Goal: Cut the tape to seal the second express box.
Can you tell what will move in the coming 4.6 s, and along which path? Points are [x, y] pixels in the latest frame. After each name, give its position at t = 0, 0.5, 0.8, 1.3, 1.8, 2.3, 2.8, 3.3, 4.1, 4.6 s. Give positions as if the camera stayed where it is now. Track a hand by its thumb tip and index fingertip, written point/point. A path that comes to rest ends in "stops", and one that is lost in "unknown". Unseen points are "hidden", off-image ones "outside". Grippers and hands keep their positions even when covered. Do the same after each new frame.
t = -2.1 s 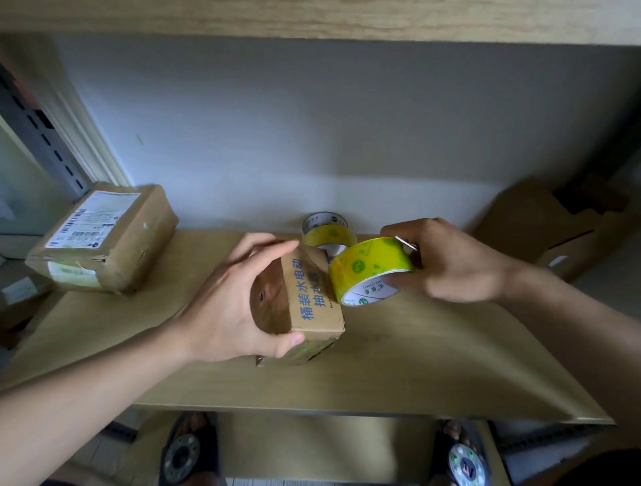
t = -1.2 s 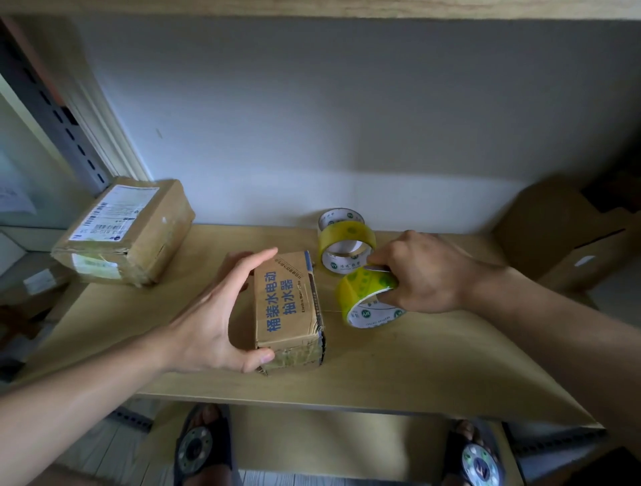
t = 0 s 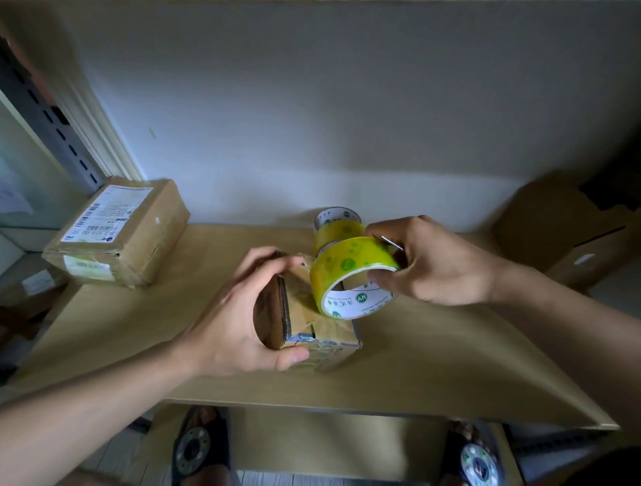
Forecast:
small cardboard box with blue print: [309, 319] [296, 312] [298, 314] [293, 313] [299, 321] [299, 321] [299, 321] [299, 321] [271, 348] [229, 366]
yellow-green tape roll: [354, 278] [380, 278] [372, 294] [362, 273] [362, 279] [361, 275] [368, 279] [368, 279] [321, 270] [271, 273]
yellow-handled scissors: [395, 246] [398, 246] [390, 243] [376, 237] [385, 241] [377, 235] [366, 230] [405, 238] [401, 260] [366, 295]
left hand: [305, 355]/[303, 264] [289, 353]/[285, 264] [291, 354]/[284, 267] [291, 340]/[279, 264] [357, 242]/[360, 218] [344, 223]/[350, 219] [309, 211]/[316, 205] [340, 260]/[344, 251] [302, 301]/[286, 300] [261, 300]/[232, 308]
right hand: [373, 276]/[376, 271] [402, 274]/[395, 261] [385, 282]/[377, 272] [366, 264]/[370, 250] [368, 287]/[361, 234] [352, 287]/[355, 226] [380, 247]/[378, 226] [417, 253]/[421, 246] [415, 277]/[419, 273] [380, 300]/[383, 301]

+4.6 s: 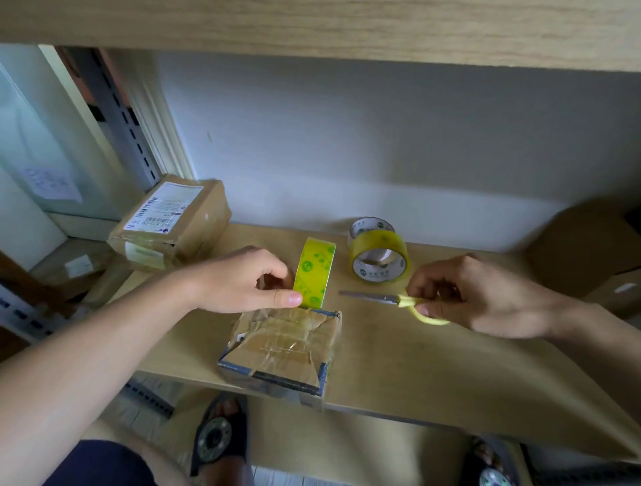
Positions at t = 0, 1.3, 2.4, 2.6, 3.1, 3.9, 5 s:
small cardboard box with blue print: [283, 351] [325, 301] stops
yellow-green tape roll: [314, 273] [332, 247] [332, 230] [330, 227] [329, 222] [326, 208] [304, 230]
yellow-handled scissors: [403, 302] [391, 276] [365, 259] [361, 256] [366, 250] [363, 236] [425, 218]
left hand: [305, 297]/[274, 302] [323, 227]/[306, 252] [330, 253]/[335, 246] [328, 253]/[335, 243] [330, 246]/[336, 237] [319, 228]/[328, 217] [297, 250]/[298, 249]
right hand: [415, 308]/[419, 309] [415, 297]/[415, 298] [378, 279]/[383, 283] [375, 275]/[380, 282] [378, 269]/[388, 282] [379, 264]/[381, 267] [433, 233]/[449, 249]

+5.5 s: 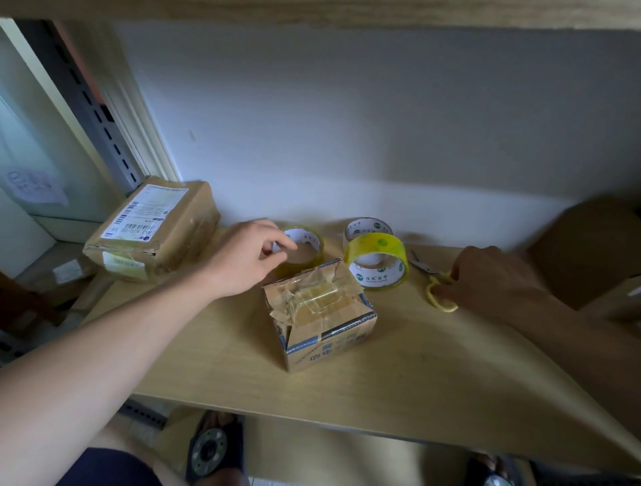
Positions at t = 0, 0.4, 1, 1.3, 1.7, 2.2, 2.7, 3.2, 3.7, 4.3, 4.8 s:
small cardboard box with blue print: [320, 316] [320, 316] [323, 317] [330, 321] [330, 323] [328, 325] [324, 329] [328, 327] [332, 327] [331, 330] [313, 344]
left hand: [282, 256]/[293, 250] [305, 253]/[302, 270] [309, 253]/[298, 275] [320, 270]/[327, 278] [327, 278]/[325, 282] [326, 269]/[324, 276] [327, 296]/[328, 279] [331, 276]/[320, 277] [333, 275]/[320, 278] [325, 275]/[323, 283] [309, 275]/[317, 289]
right hand: [433, 286]/[460, 279] [434, 244]/[439, 246] [339, 276]/[341, 260] [335, 283]/[332, 266] [335, 284]/[336, 280] [339, 277]/[343, 277] [336, 281]/[337, 278] [333, 276]/[341, 276] [331, 279]/[343, 279] [335, 271]/[340, 277] [316, 296]/[331, 292]

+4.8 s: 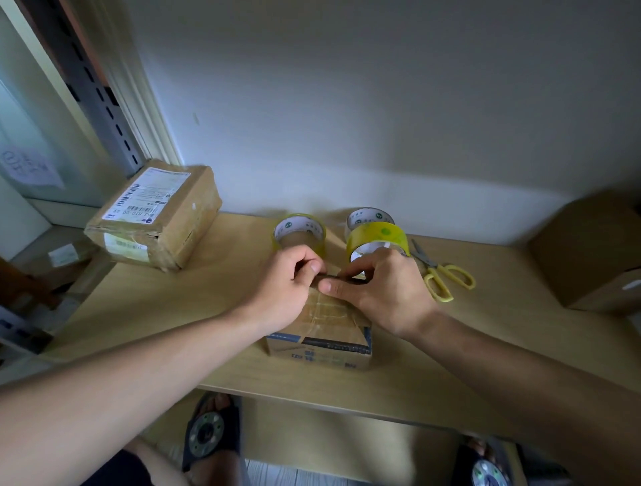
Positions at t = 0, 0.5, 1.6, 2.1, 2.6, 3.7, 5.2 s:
left hand: [312, 261]/[320, 275] [299, 258]/[315, 267] [307, 264]/[319, 269] [305, 263]/[319, 268] [304, 265]/[317, 270] [315, 267]/[326, 271] [301, 261]/[319, 268]
right hand: [319, 282]/[333, 278] [309, 276]/[336, 284] [306, 337]/[312, 274] [304, 310]/[318, 283] [328, 286]/[319, 273] [340, 262]/[342, 290] [305, 346]/[314, 271]

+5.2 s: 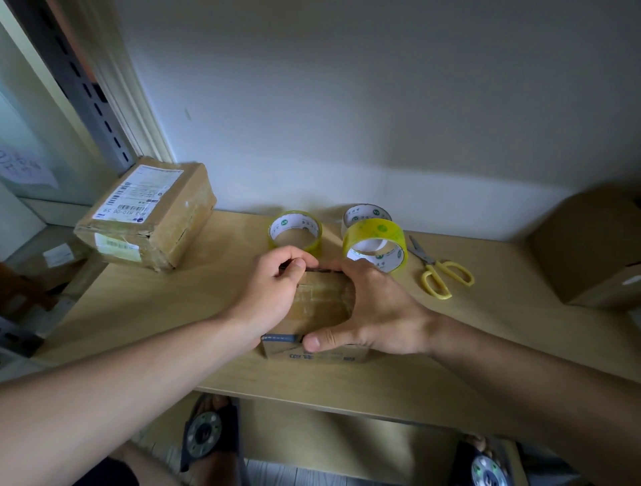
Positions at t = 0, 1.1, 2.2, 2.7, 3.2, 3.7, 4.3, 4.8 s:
small cardboard box with blue print: [317, 316] [319, 317] [323, 315] [318, 305] stops
left hand: [298, 259]/[316, 266] [325, 269]/[327, 270] [310, 346]/[333, 259] [307, 271]/[316, 271] [310, 265]/[309, 279] [303, 265]/[316, 288] [306, 261]/[322, 285] [305, 260]/[324, 285]
right hand: [302, 347]/[311, 269] [343, 268]/[331, 269] [343, 372]/[329, 261] [322, 337]/[330, 276] [320, 301]/[324, 274] [332, 263]/[358, 297] [314, 307]/[312, 279] [325, 257]/[361, 286]

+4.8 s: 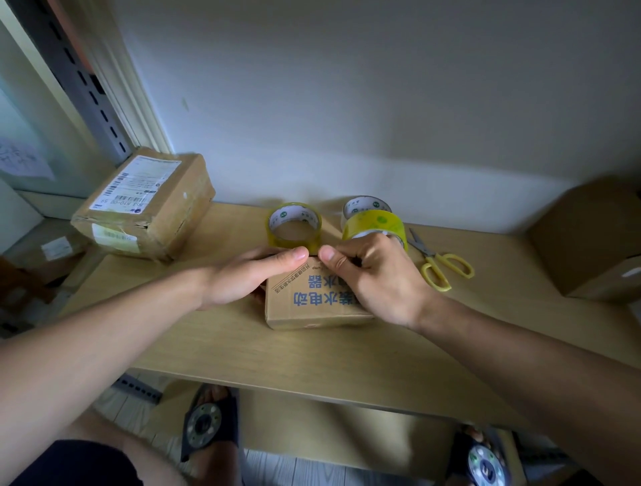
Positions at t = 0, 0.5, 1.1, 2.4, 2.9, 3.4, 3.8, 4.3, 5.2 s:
small cardboard box with blue print: [319, 295] [321, 293] [314, 276] [326, 280] [330, 284] [320, 291] [318, 298] [321, 305] [323, 315]
left hand: [304, 252]/[323, 277] [304, 253]/[322, 272] [292, 216]/[314, 233] [323, 239]/[326, 225] [322, 246]/[328, 232] [309, 250]/[309, 237] [307, 265]/[305, 268] [314, 265]/[300, 271] [327, 354]/[337, 264]
right hand: [324, 248]/[360, 278] [343, 244]/[320, 243] [336, 278]/[334, 236] [319, 290]/[327, 253] [350, 236]/[379, 274] [322, 310]/[335, 245] [324, 287]/[328, 262] [335, 253]/[332, 262] [322, 311]/[330, 277]

